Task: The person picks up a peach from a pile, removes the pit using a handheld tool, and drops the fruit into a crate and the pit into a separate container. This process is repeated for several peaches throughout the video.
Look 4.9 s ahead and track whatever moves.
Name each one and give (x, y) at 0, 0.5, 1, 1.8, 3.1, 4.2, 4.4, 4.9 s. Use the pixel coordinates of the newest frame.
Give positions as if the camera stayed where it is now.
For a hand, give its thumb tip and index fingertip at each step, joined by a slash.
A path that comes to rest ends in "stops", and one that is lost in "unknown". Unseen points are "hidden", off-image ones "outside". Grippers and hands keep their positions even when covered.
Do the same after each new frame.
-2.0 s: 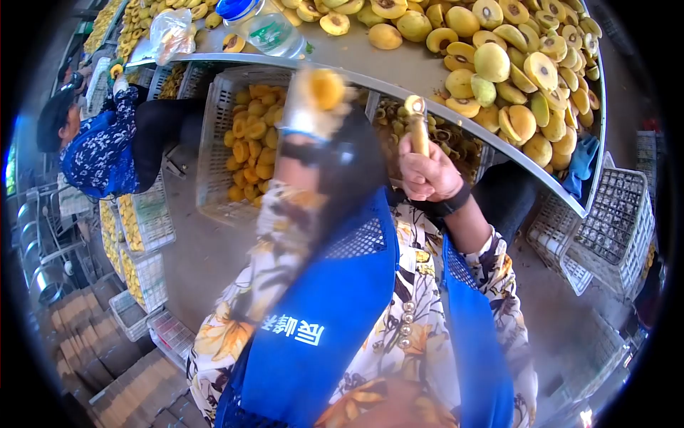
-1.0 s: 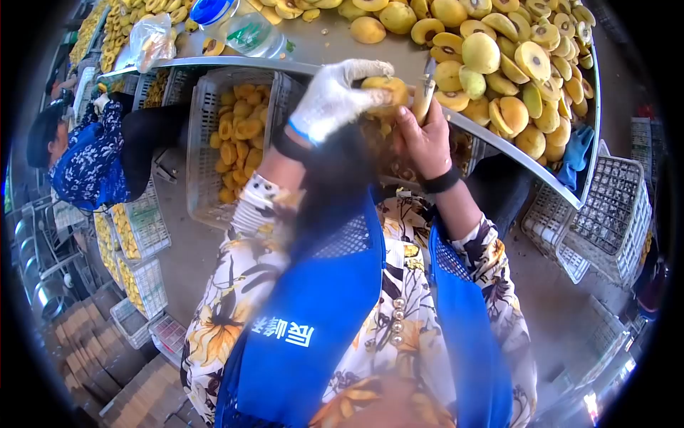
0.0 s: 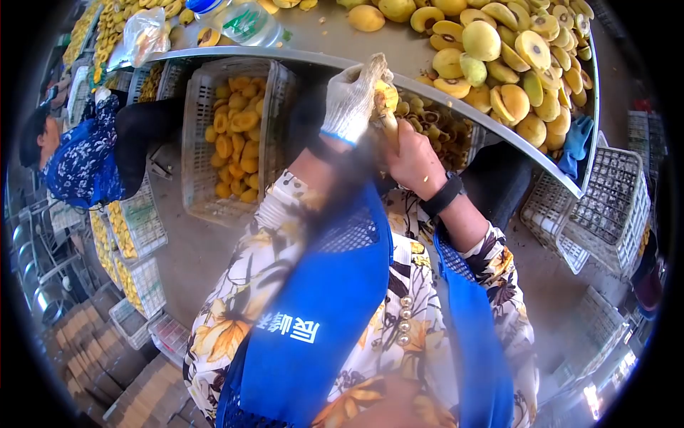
wooden-handled pitting tool: (389, 126) (391, 120) (399, 136) (414, 96) (408, 99) (398, 121) (404, 122) (406, 139)
yellow peach half: (385, 98) (341, 86) hidden hidden hidden hidden hidden hidden
orange-yellow peach half: (366, 18) (366, 18) (377, 16) (405, 71) (390, 77) (409, 96) (414, 98) hidden
left hand: (380, 62)/(386, 76) (319, 56)/(338, 70) (379, 27)/(375, 14) (376, 39)/(404, 52) (358, 48)/(387, 53) (397, 65)/(403, 70) (400, 63)/(411, 74) (288, 33)/(267, 21)
right hand: (381, 142)/(394, 136) (395, 141)/(382, 144) (394, 152)/(403, 139) (405, 115)/(422, 114) (395, 113)/(412, 110) (387, 143)/(390, 142) (391, 148)/(391, 145) (401, 154)/(412, 148)

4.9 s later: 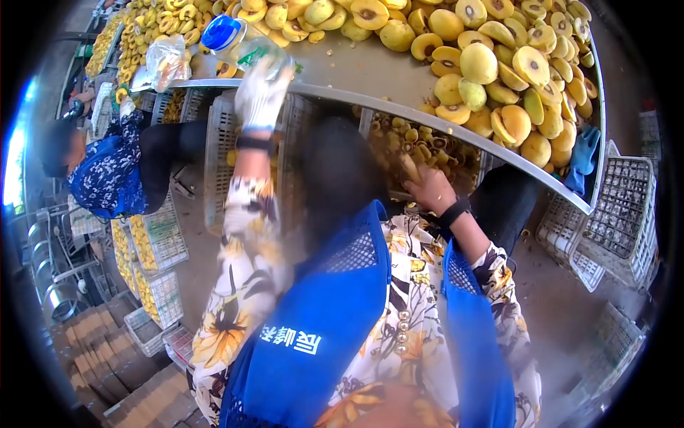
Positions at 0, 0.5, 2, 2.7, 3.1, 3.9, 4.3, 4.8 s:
wooden-handled pitting tool: (409, 167) (462, 154) (412, 152) (399, 153) (411, 171) (420, 124) (421, 134) (404, 152)
yellow peach half: (397, 35) (397, 35) (397, 35) (397, 35) (397, 35) (388, 86) (419, 104) (407, 121)
left hand: (295, 69)/(275, 58) (382, 32)/(386, 0) (398, 96)/(403, 93) (386, 92)/(400, 97) (311, 71)/(297, 58) (377, 74)/(387, 59) (407, 91)/(412, 82) (401, 91)/(402, 98)
right hand: (405, 182)/(415, 175) (448, 160)/(456, 150) (402, 166)/(410, 161) (387, 182)/(391, 177) (409, 185)/(418, 177) (410, 141)/(422, 130) (410, 153)/(422, 148) (397, 167)/(397, 162)

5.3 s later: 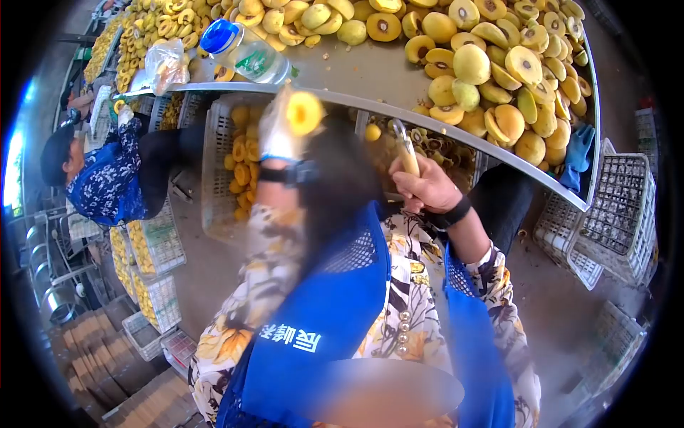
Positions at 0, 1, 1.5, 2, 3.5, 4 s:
wooden-handled pitting tool: (407, 155) (418, 150) (428, 127) (437, 114) (416, 146) (417, 152)
greenish-yellow peach half: (352, 31) (354, 50) (407, 105) (411, 117) (396, 123) (414, 132)
left hand: (305, 97)/(303, 99) (360, 49)/(350, 41) (379, 73)/(407, 80) (385, 93)/(409, 91) (386, 103)/(393, 101) (398, 109)/(411, 106)
right hand: (397, 179)/(396, 173) (412, 165)/(422, 153) (412, 142)/(432, 128) (417, 123)/(426, 121) (408, 162)/(422, 160) (407, 174)/(418, 168)

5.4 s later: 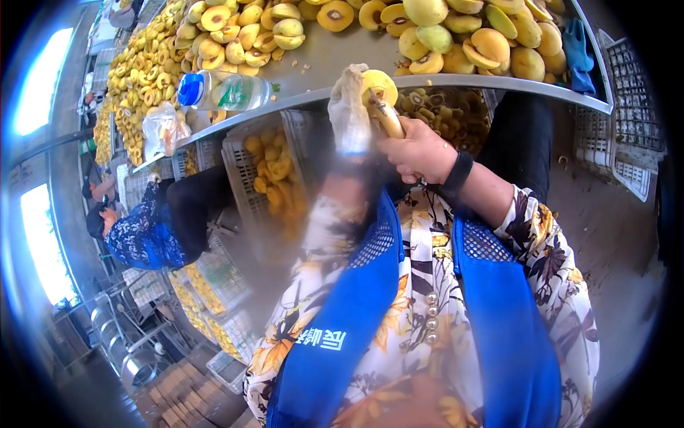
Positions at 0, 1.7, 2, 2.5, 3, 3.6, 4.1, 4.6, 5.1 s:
wooden-handled pitting tool: (388, 119) (371, 135) (404, 123) (428, 140) (422, 130) (422, 129) (413, 142) (467, 191) (492, 174)
greenish-yellow peach half: (377, 90) (351, 107) (300, 131) hidden hidden hidden hidden hidden hidden
large pale yellow peach half: (425, 9) (425, 9) (425, 9) (425, 9) (425, 9) (425, 9) (425, 9) (417, 26) (405, 51)
white crate of peach pits: (433, 118) (433, 118) (433, 118) (433, 118) (433, 118) (433, 118) (433, 118) (443, 149) (439, 149)
left hand: (354, 71)/(365, 69) (331, 94)/(355, 93) (267, 126)/(296, 117) (288, 130)/(286, 128) (352, 98)/(348, 94) (329, 122)/(324, 109) (279, 99)/(261, 86) (441, 36)/(426, 1) (371, 47)/(406, 39)
right hand: (379, 146)/(385, 144) (372, 163)/(365, 158) (396, 149)/(394, 147) (427, 152)/(433, 149) (415, 143)/(419, 132) (420, 141)/(420, 124) (413, 160)/(420, 152) (457, 210)/(467, 197) (481, 192)/(493, 170)

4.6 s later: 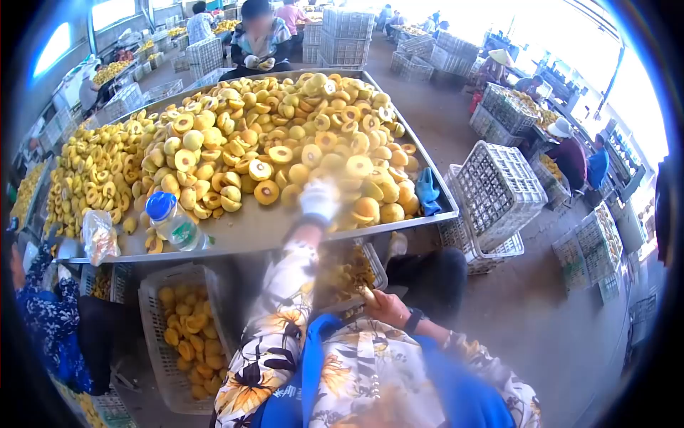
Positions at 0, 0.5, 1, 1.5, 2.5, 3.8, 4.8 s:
wooden-handled pitting tool: (368, 295) (380, 278) (357, 240) (350, 249) (335, 267) (346, 239) (332, 273)
large pale yellow peach half: (323, 198) (320, 212) (339, 242) (332, 251) (327, 249) (326, 243) (315, 258)
left hand: (337, 205)/(330, 183) (308, 204)/(324, 202) (332, 238)/(343, 236) (322, 238)/(321, 230) (316, 236)/(319, 239) (311, 237)/(316, 228) (300, 230)/(318, 239)
right hand: (365, 309)/(368, 300) (377, 291)/(381, 277) (348, 253)/(351, 237) (340, 248)/(347, 232) (340, 280)/(346, 274) (333, 247)/(332, 251) (331, 286)/(331, 284)

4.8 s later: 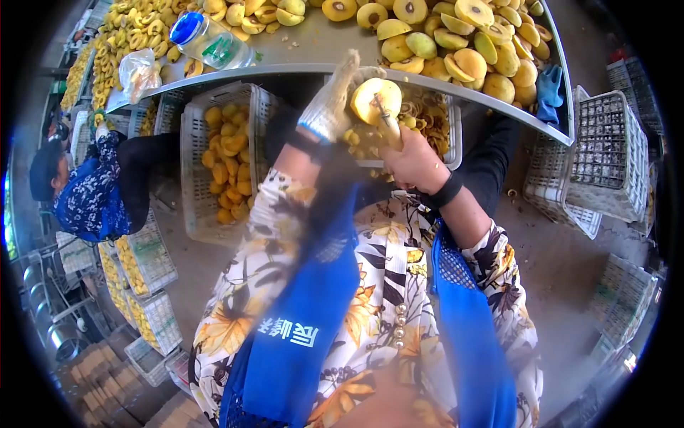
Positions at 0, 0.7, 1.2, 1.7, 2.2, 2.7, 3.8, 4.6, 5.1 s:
wooden-handled pitting tool: (390, 128) (376, 131) (368, 126) (396, 142) (410, 146) (407, 70) (373, 134) (368, 115) (369, 122)
large pale yellow peach half: (375, 101) (385, 104) (361, 90) hidden hidden hidden hidden hidden hidden
yellow peach half: (410, 9) (410, 9) (410, 9) (410, 9) (410, 9) (373, 87) (359, 110) (375, 88) (383, 91)
left hand: (357, 56)/(385, 76) (370, 80)/(375, 77) (349, 77)/(359, 80) (223, 107)/(217, 108) (410, 28)/(402, 17) (353, 55)/(371, 64) (356, 65)/(375, 95) (361, 57)/(370, 71) (369, 60)/(373, 72)
right hand: (381, 147)/(383, 143) (367, 158)/(365, 152) (362, 157)/(356, 150) (395, 151)/(404, 141) (404, 156)/(414, 139) (387, 83)/(389, 73) (377, 150)/(384, 139) (359, 140)/(356, 135) (358, 147)/(362, 141)

